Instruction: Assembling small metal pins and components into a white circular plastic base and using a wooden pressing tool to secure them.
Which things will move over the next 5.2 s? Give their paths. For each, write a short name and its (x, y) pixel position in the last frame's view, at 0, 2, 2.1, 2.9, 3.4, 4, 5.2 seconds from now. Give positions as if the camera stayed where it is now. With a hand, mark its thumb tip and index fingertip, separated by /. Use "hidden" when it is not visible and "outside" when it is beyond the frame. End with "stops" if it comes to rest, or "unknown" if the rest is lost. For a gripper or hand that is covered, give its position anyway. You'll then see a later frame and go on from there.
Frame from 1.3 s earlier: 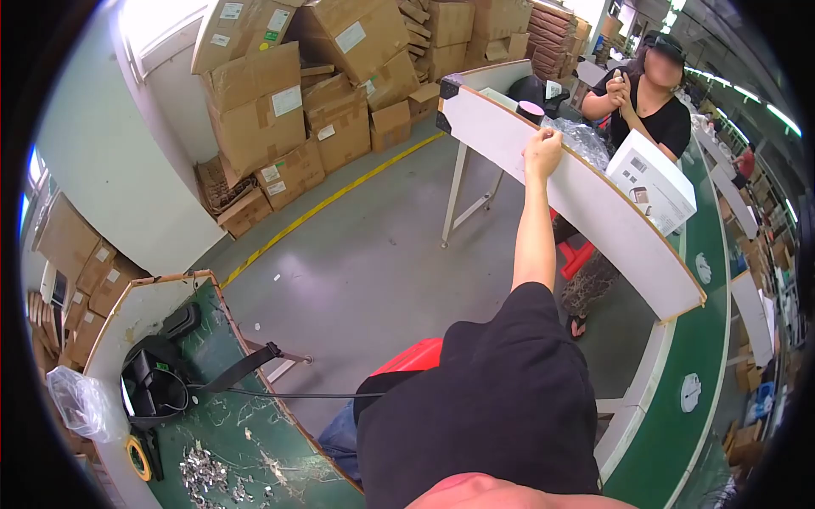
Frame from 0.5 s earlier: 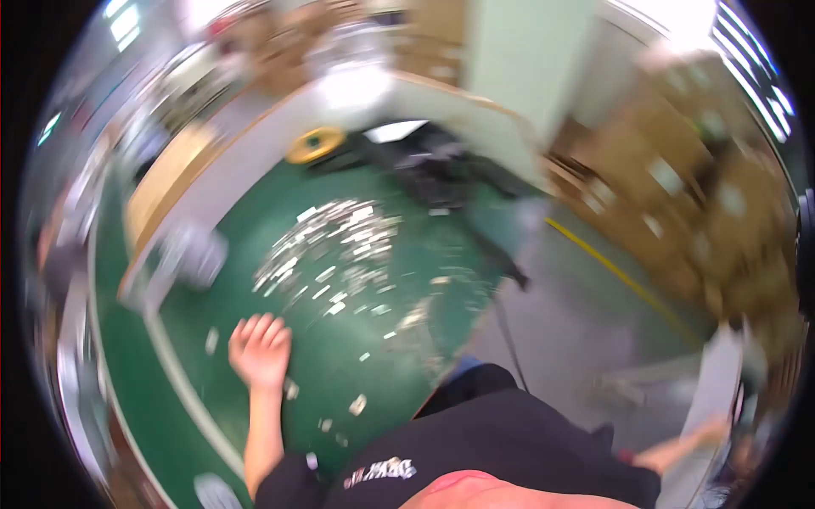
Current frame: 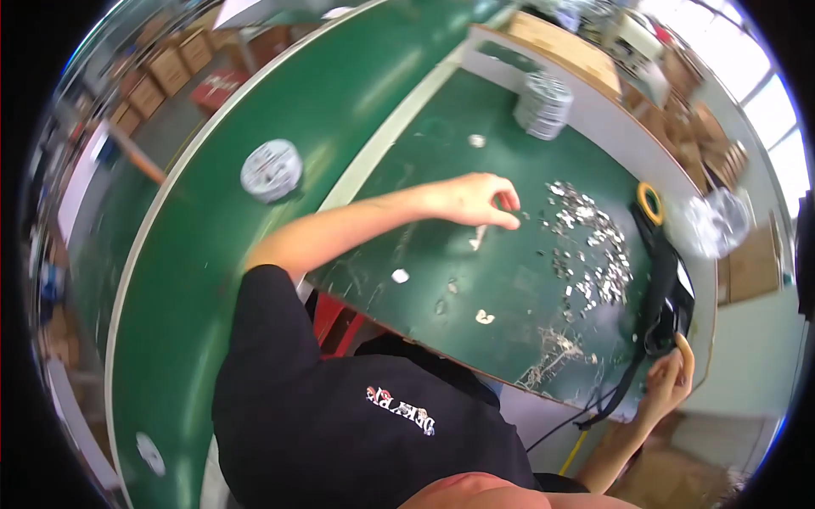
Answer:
white round plastic socket base: (271, 167) (494, 330) (493, 330) (517, 350) (517, 350) (517, 350) hidden
left hand: (510, 225)/(510, 209) (470, 350)/(506, 304) (470, 352)/(504, 308) (534, 337)/(529, 334) (543, 302)/(535, 297) (525, 318)/(524, 317) unknown
right hand: (677, 353)/(679, 334) (538, 331)/(538, 322) (535, 332)/(536, 324) (534, 323)/(540, 319) (524, 298)/(529, 301) (576, 305)/(573, 308) unknown

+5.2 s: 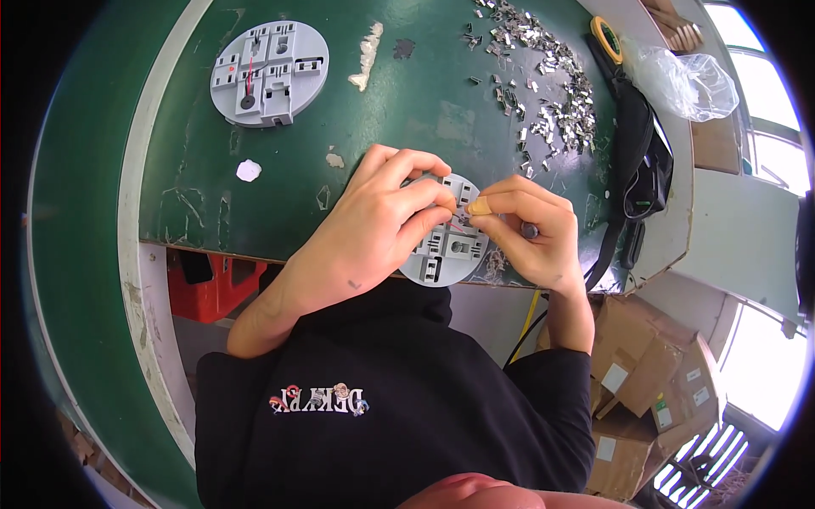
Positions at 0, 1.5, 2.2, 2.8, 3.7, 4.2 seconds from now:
small purple-handled screwdriver: hidden (474, 254) (465, 211) (548, 111) (531, 242) (520, 249)

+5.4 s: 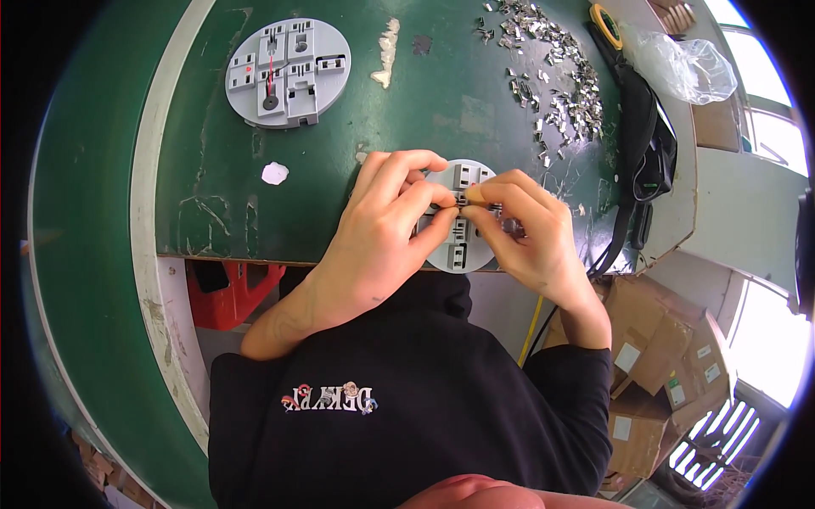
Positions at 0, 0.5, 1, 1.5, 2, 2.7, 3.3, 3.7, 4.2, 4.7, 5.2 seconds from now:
white round plastic socket base: (457, 216) (465, 224) (467, 216) (444, 225) (73, 210) stops
white round plastic socket base: (288, 73) (288, 73) (288, 73) (288, 73) (288, 73) (450, 215) (464, 219) (466, 217) (468, 213) (457, 221) (457, 220)
small purple-handled screwdriver: (513, 228) (536, 216) (487, 213) (532, 130) (552, 89) (554, 163) (553, 208) (539, 200) (527, 175) (505, 236) (483, 247)
left hand: (442, 211)/(447, 203) (440, 227)/(447, 187) (454, 266)/(470, 156) (416, 263)/(436, 145) (245, 88)/(158, 60) (424, 264)/(467, 174) (446, 221)/(458, 204) (450, 213)/(463, 200) (452, 208)/(464, 198) (438, 219)/(444, 211) (437, 234)/(445, 200)
right hand: (478, 217)/(476, 211) (486, 202)/(487, 211) (571, 199)/(553, 246) (665, 169)/(638, 207) (532, 86)/(535, 76) (504, 163)/(499, 147) (498, 207)/(494, 198) (490, 200)/(486, 196) (492, 197)/(486, 193) (483, 211)/(472, 205) (479, 230)/(463, 208)

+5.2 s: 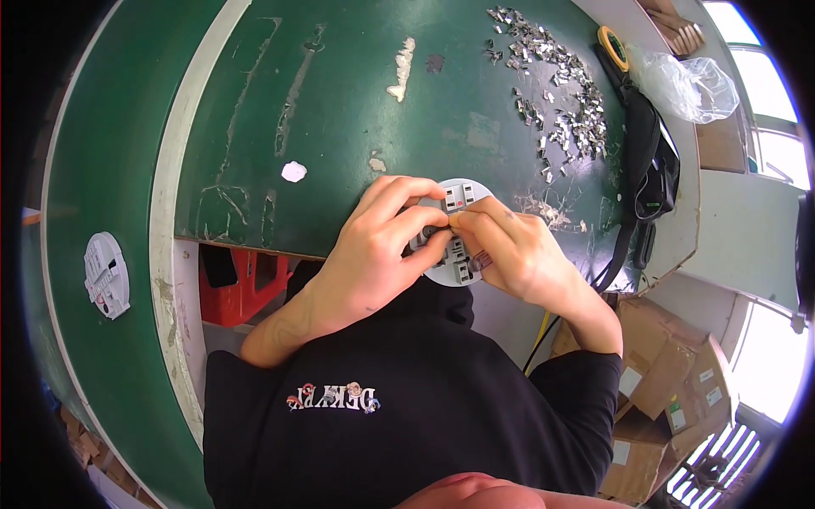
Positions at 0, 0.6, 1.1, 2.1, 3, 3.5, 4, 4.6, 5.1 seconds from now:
white round plastic socket base: (456, 233) (457, 228) (457, 229) (457, 230) (448, 242) (440, 230) (441, 229) (442, 226) (444, 223)
small purple-handled screwdriver: (480, 261) (518, 225) (534, 220) (560, 195) (554, 250) (528, 196) (509, 190) (516, 182) (601, 134)
left hand: (438, 246)/(445, 215) (452, 269)/(464, 183) unknown
right hand: (478, 244)/(462, 223) (484, 216)/(482, 225) (596, 179)/(545, 227) (614, 152)/(580, 194) (561, 218)/(527, 216) (486, 184)/(473, 181) (454, 211)/(449, 197) (460, 205)/(461, 200) (558, 136)/(562, 129)

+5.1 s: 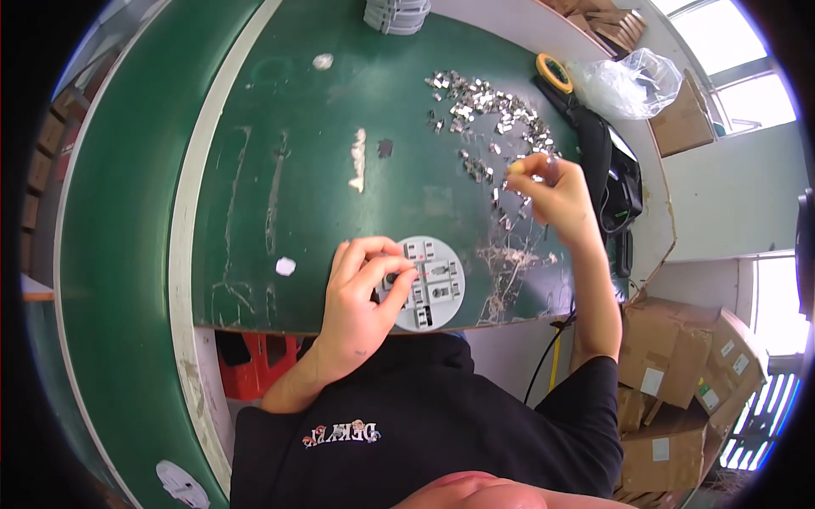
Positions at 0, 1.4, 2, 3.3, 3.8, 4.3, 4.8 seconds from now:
small purple-handled screwdriver: (549, 169) (511, 216) (482, 218) (478, 245) (472, 269) (451, 300) (507, 233)
left hand: (408, 279)/(411, 270) (407, 284)/(409, 276) (415, 275)/(416, 269) (420, 279)/(424, 270) (409, 279)/(415, 269) (410, 278)/(414, 270) (423, 308)/(418, 254)
right hand: (511, 183)/(513, 176) (512, 217)/(503, 207) (457, 238)/(448, 238) (443, 262)/(441, 260) (442, 270)/(442, 264) (440, 277)/(432, 273) (485, 201)/(480, 248)

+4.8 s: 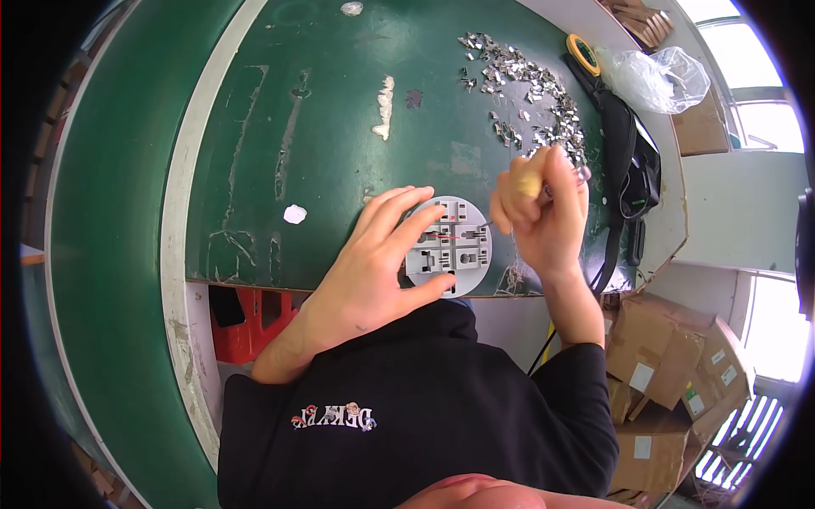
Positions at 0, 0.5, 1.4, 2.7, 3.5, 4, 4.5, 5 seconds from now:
small purple-handled screwdriver: (541, 197) (511, 209) (555, 200) (515, 233) (517, 220) (555, 206) (520, 241) (514, 252)
left hand: (439, 272)/(440, 213) (452, 291)/(445, 205) (446, 240)/(454, 222) (458, 304)/(456, 218) (449, 305)/(449, 212) (450, 288)/(441, 203) (442, 243)/(451, 233) (439, 246)/(449, 237)
right hand: (521, 161)/(511, 210) (523, 158)/(504, 219) (599, 163)/(563, 199) (546, 199)/(509, 244) (563, 178)/(516, 238) (536, 196)/(540, 195) (484, 238)/(484, 228) (470, 253)/(474, 244)

